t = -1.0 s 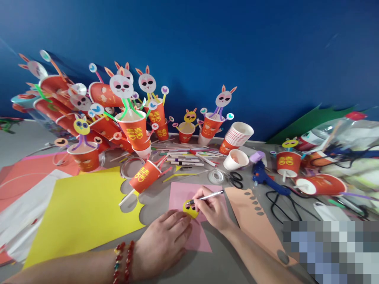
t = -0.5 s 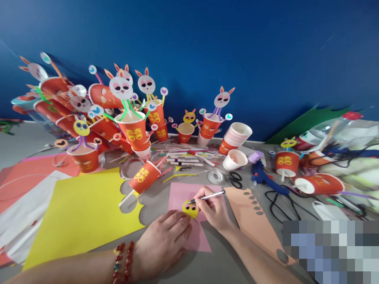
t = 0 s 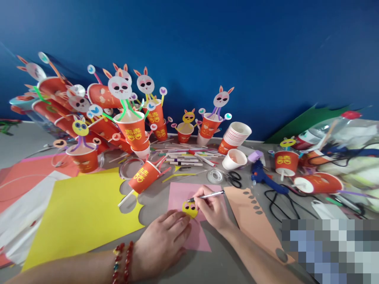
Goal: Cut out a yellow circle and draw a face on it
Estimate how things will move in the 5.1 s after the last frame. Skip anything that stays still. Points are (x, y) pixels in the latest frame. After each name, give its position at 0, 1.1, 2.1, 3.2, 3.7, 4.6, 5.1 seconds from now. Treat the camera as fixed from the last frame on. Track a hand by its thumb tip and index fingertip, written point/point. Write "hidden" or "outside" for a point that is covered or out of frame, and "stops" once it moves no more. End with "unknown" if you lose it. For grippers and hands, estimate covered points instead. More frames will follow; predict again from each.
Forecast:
black gel pen: (207, 196) (210, 196) (213, 197) (214, 197) stops
right hand: (196, 197)/(196, 204) (198, 197)/(199, 204) (201, 198)/(203, 206) (204, 197)/(206, 205) (204, 196)/(207, 205) (204, 197)/(207, 206) (205, 195)/(205, 203)

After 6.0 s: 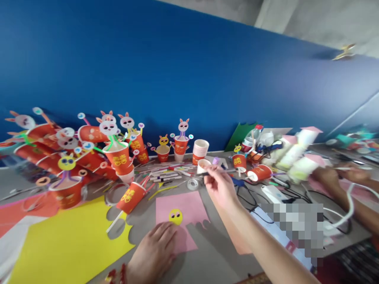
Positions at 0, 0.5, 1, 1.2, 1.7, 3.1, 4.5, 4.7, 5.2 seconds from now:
black gel pen: (207, 174) (195, 213) stops
right hand: (207, 171)/(207, 175) (183, 212)/(185, 218) (181, 214)/(183, 221) (182, 214)/(184, 220) (181, 214)/(184, 220) (182, 214)/(185, 221) stops

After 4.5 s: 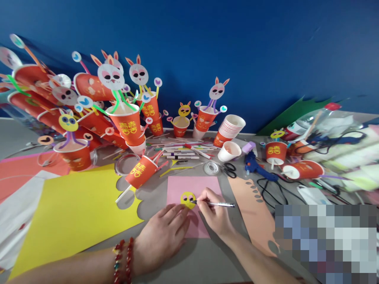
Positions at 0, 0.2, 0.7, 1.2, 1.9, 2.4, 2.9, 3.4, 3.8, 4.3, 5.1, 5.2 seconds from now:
black gel pen: (214, 204) (214, 204) (214, 204) (214, 204) (214, 204) (214, 204) (214, 204) (215, 204) (215, 202) (269, 196) (242, 205) (243, 203)
left hand: (189, 237)/(190, 216) (188, 237)/(190, 216) (189, 236)/(191, 215) (189, 237)/(190, 216) (188, 237)/(191, 217) (188, 237)/(191, 216) (188, 237)/(191, 216) (188, 237)/(191, 216) (189, 239)/(191, 217) (186, 234)/(191, 219) (183, 225)/(189, 215) (183, 204)/(186, 198)
right hand: (200, 199)/(202, 207) (200, 199)/(203, 207) (201, 199)/(203, 207) (201, 199)/(203, 207) (200, 199)/(202, 208) (200, 200)/(203, 208) (200, 200)/(203, 208) (200, 200)/(202, 207) (201, 196)/(198, 199) (246, 183)/(239, 181) (235, 198)/(232, 199) (235, 196)/(233, 200)

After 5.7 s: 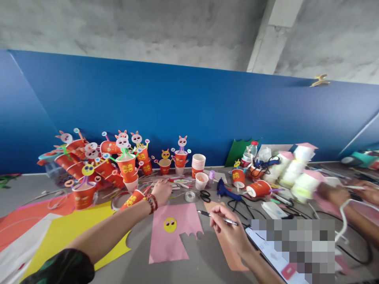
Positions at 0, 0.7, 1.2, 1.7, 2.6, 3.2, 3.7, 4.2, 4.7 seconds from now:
black gel pen: (219, 219) (212, 219) (214, 230) (210, 216) stops
white marker with red end: hidden hidden hidden hidden (190, 212) (228, 218) (180, 215) (181, 217) (181, 218)
left hand: (175, 195)/(175, 188) (188, 214)/(187, 216) (189, 233)/(188, 239) (173, 196)/(173, 194) (174, 218)/(174, 217) (144, 253)/(135, 275) (165, 247)/(164, 246) (163, 246)/(163, 246) (162, 245)/(163, 246)
right hand: (210, 212)/(211, 221) (204, 210)/(203, 220) (206, 220)/(205, 227) (213, 218)/(203, 218) (183, 208)/(178, 211) (216, 210)/(212, 222) (172, 218)/(173, 220) (173, 219)/(175, 223) (172, 220)/(174, 223)

